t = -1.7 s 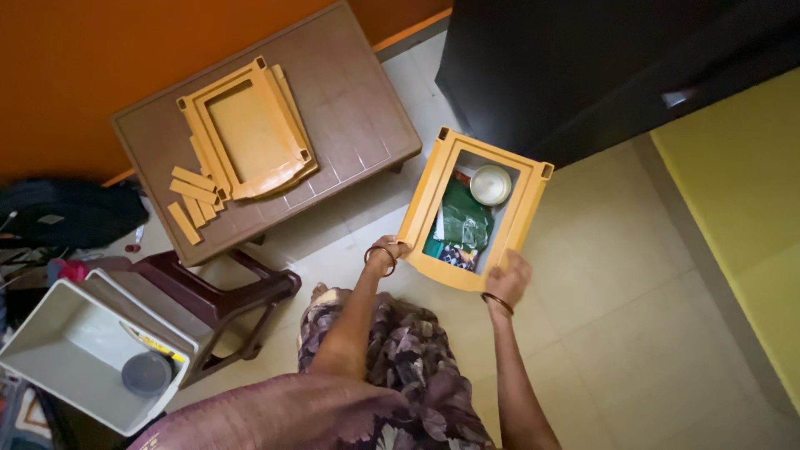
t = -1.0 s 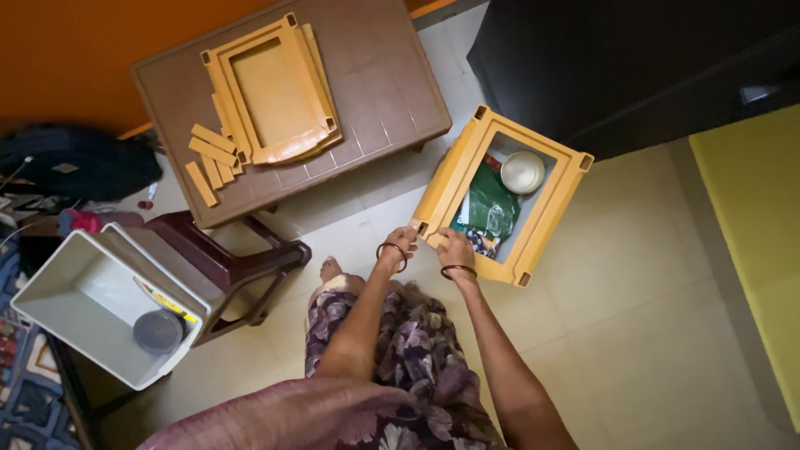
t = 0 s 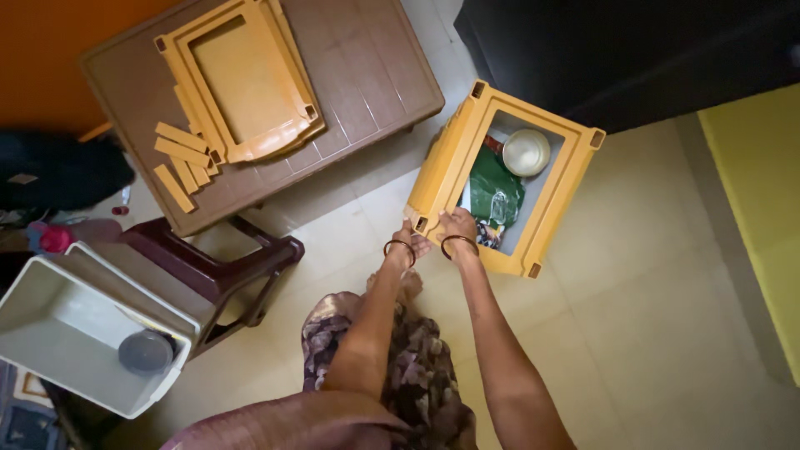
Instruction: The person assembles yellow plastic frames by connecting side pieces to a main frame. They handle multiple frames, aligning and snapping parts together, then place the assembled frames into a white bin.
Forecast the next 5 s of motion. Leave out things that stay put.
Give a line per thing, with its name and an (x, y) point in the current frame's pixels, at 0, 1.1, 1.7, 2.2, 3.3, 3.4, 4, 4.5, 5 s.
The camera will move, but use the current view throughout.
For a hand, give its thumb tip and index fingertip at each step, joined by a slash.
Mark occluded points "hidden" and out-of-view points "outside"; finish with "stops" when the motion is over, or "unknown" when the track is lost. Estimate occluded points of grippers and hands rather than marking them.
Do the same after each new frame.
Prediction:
yellow plastic open frame: (509, 179) (514, 187) (511, 178) (523, 191) (570, 300) (571, 309) (566, 322) (553, 328) (536, 363)
yellow plastic leg piece: hidden hidden hidden hidden (628, 271) (634, 277) (648, 274) (643, 283) (656, 330)
yellow plastic leg piece: hidden hidden hidden hidden (488, 195) (483, 201) (448, 202) (427, 199) (408, 232)
left hand: (406, 214)/(424, 225) (429, 208)/(435, 217) (409, 214)/(418, 226) (405, 243)/(409, 239) (448, 296)/(465, 294) (461, 308)/(476, 300) (468, 333)/(475, 305) (452, 355)/(458, 314) (410, 404)/(417, 348)
right hand: (441, 211)/(444, 210) (438, 214)/(444, 212) (443, 210)/(449, 206) (454, 238)/(460, 230) (478, 343)/(480, 328) (473, 351)/(476, 336) (458, 381)/(467, 352) (486, 394)/(507, 354) (643, 413)/(671, 399)

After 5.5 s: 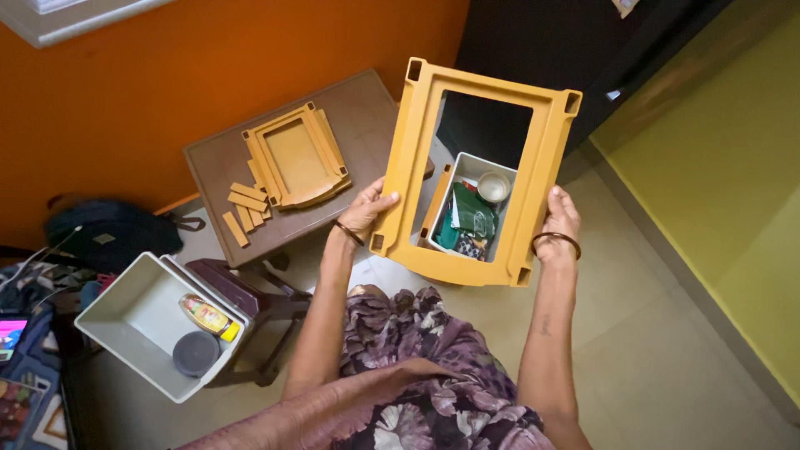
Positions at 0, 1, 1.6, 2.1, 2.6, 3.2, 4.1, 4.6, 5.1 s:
yellow plastic open frame: (476, 172) (440, 168) (428, 168) (442, 190) (455, 198) (457, 206) (439, 182) stops
yellow plastic leg piece: (517, 110) (534, 74) (487, 93) (516, 147) (527, 159) (527, 153) (529, 171) (534, 174) (537, 174)
yellow plastic leg piece: hidden hidden (415, 67) (459, 92) (460, 94) (443, 105) (428, 75) (424, 85) (420, 91)
left hand: (397, 195)/(403, 178) (467, 161)/(429, 116) (460, 139)/(420, 89) (478, 187)/(454, 134) (491, 196)/(468, 160) (500, 201)/(474, 169) (496, 214)/(472, 194) (507, 223)/(485, 197) (510, 224)/(490, 198)
right hand: (556, 189)/(549, 187) (499, 179)/(502, 171) (456, 203)/(462, 192) (529, 154)/(519, 146) (543, 154)/(531, 149) (550, 145)/(535, 141) (532, 144)/(537, 151) (542, 142)/(541, 165) (551, 145)/(550, 161)

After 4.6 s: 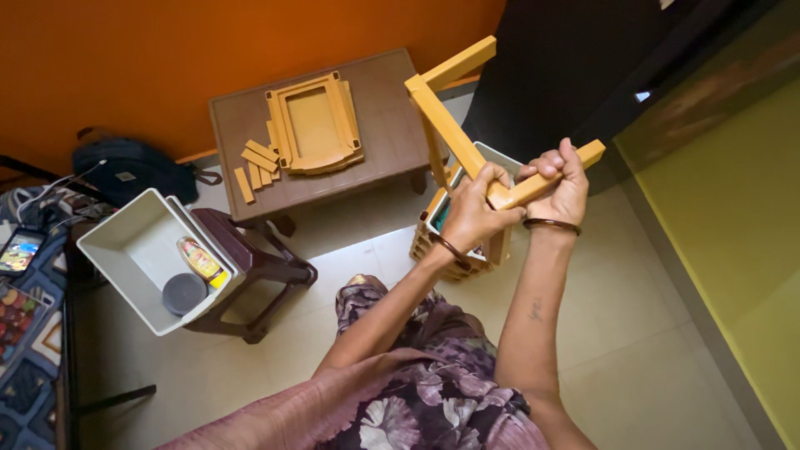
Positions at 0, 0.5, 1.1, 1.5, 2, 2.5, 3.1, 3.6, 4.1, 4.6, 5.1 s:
yellow plastic open frame: (460, 169) (459, 170) (462, 173) (453, 168) (408, 154) (327, 119) (224, 69) (216, 82) (225, 96) (232, 98) (291, 116)
yellow plastic leg piece: (558, 171) (561, 174) (598, 174) (536, 179) (504, 167) (360, 66) (267, 13) (266, 70) (249, 29) (240, 119) (240, 119)
yellow plastic leg piece: (460, 64) (455, 70) (474, 75) (469, 78) (409, 59) (308, 29) outside (204, 21) (221, 41) (232, 42) (299, 51)
left hand: (523, 215)/(504, 186) (526, 217)/(509, 188) (506, 220)/(490, 196) (500, 230)/(490, 203) (461, 205)/(446, 183) (387, 162)/(370, 145) (283, 113)/(266, 101) (264, 119)/(247, 108) (265, 134)/(251, 122) (274, 141)/(260, 127) (326, 173)/(316, 155)
right hand: (571, 139)/(567, 162) (580, 145)/(577, 162) (606, 146)/(609, 147) (516, 158)/(526, 145) (510, 147)/(515, 145) (431, 171)/(432, 151) (351, 173)/(349, 168) (318, 184)/(317, 183) (299, 154)/(306, 149) (319, 180)/(320, 176) (357, 190)/(358, 185)

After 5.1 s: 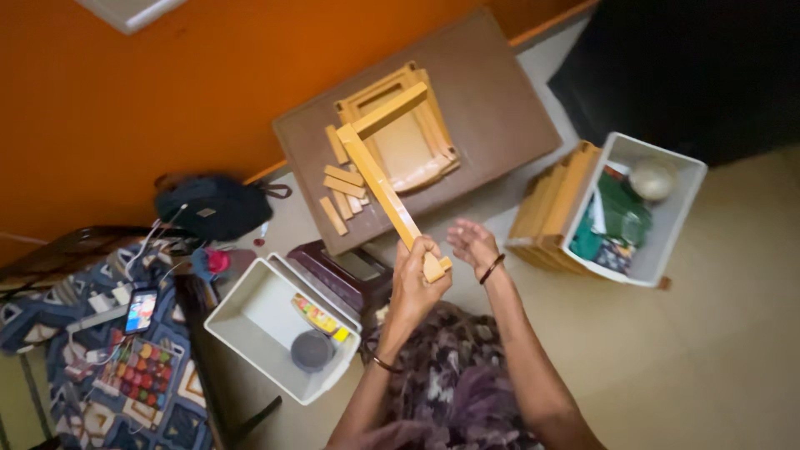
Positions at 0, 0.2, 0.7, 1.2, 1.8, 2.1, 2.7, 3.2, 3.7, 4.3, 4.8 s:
yellow plastic open frame: (392, 200) (446, 223) (536, 277) (602, 286) (657, 356) (653, 366) (633, 368) (621, 371) (596, 379) (634, 358) (608, 344)
yellow plastic leg piece: (391, 110) (458, 126) (598, 187) (709, 196) (752, 249) (747, 272) (737, 313) (724, 301) outside outside outside
left hand: (448, 270)/(434, 252) (496, 305)/(486, 285) (569, 381)/(577, 353) (598, 399)/(625, 360) (630, 312)/(666, 262) (634, 339)/(705, 318) (662, 371)/(703, 381) (672, 379)/(710, 381) (612, 383)/(630, 381) (587, 343)/(588, 346) (573, 338)/(569, 328)
right hand: (459, 232)/(458, 222) (493, 223)/(490, 211) (560, 266)/(553, 243) (600, 284)/(610, 255) (679, 375)/(668, 333) (674, 361)/(662, 345) (768, 321)/(711, 294) (761, 308)/(712, 287) outside outside outside/(794, 298)

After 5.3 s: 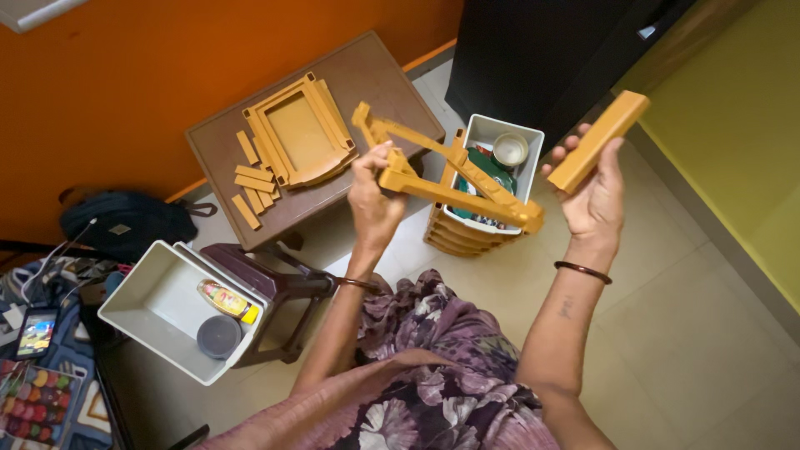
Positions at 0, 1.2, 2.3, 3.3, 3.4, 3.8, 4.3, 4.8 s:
yellow plastic open frame: (440, 169) (387, 145) (470, 108) (420, 115) (410, 119) (374, 124) (335, 116) (291, 108)
yellow plastic leg piece: (598, 143) (519, 170) (554, 177) (524, 166) (517, 165) (487, 163) (435, 157) (374, 138)
left hand: (406, 176)/(387, 160) (309, 148)/(271, 143) (378, 198)/(356, 148) (359, 222)/(342, 181) (352, 222)/(337, 185) (334, 220)/(329, 200) (313, 219)/(304, 203) (289, 209)/(282, 196)
right hand: (622, 140)/(585, 133) (499, 186)/(504, 165) (534, 182)/(544, 164) (504, 174)/(507, 157) (498, 172)/(499, 153) (475, 171)/(473, 165) (433, 178)/(436, 173) (386, 164)/(389, 161)

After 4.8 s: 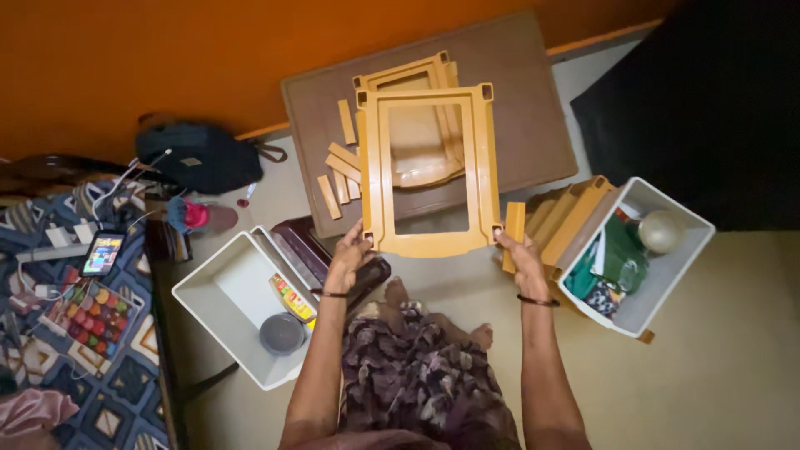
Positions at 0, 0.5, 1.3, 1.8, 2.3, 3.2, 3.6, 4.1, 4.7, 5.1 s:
yellow plastic open frame: (429, 171) (404, 124) (396, 108) (398, 120) stops
yellow plastic leg piece: (514, 236) (477, 173) (469, 144) (381, 184) (352, 183) (334, 166) stops
white bin with green packet and bowl: (636, 256) (636, 256) (636, 256) (636, 256) (636, 256) (636, 256) (636, 256) (636, 256) (584, 243) (580, 246)
left hand: (371, 242)/(366, 220) (369, 198)/(362, 182) (373, 176)/(366, 164) (368, 205)/(370, 206) (362, 204)/(355, 196) (384, 227)/(372, 220) (427, 238)/(420, 231) (501, 257)/(498, 245) (525, 256)/(526, 242) (522, 252)/(528, 248)
right hand: (498, 234)/(501, 226) (469, 182)/(473, 179) (461, 157)/(468, 154) (384, 207)/(386, 199) (360, 215)/(364, 202) (438, 265)/(442, 257) (513, 261)/(515, 255) (599, 291)/(606, 286) (600, 301)/(610, 292) (596, 301)/(605, 290)

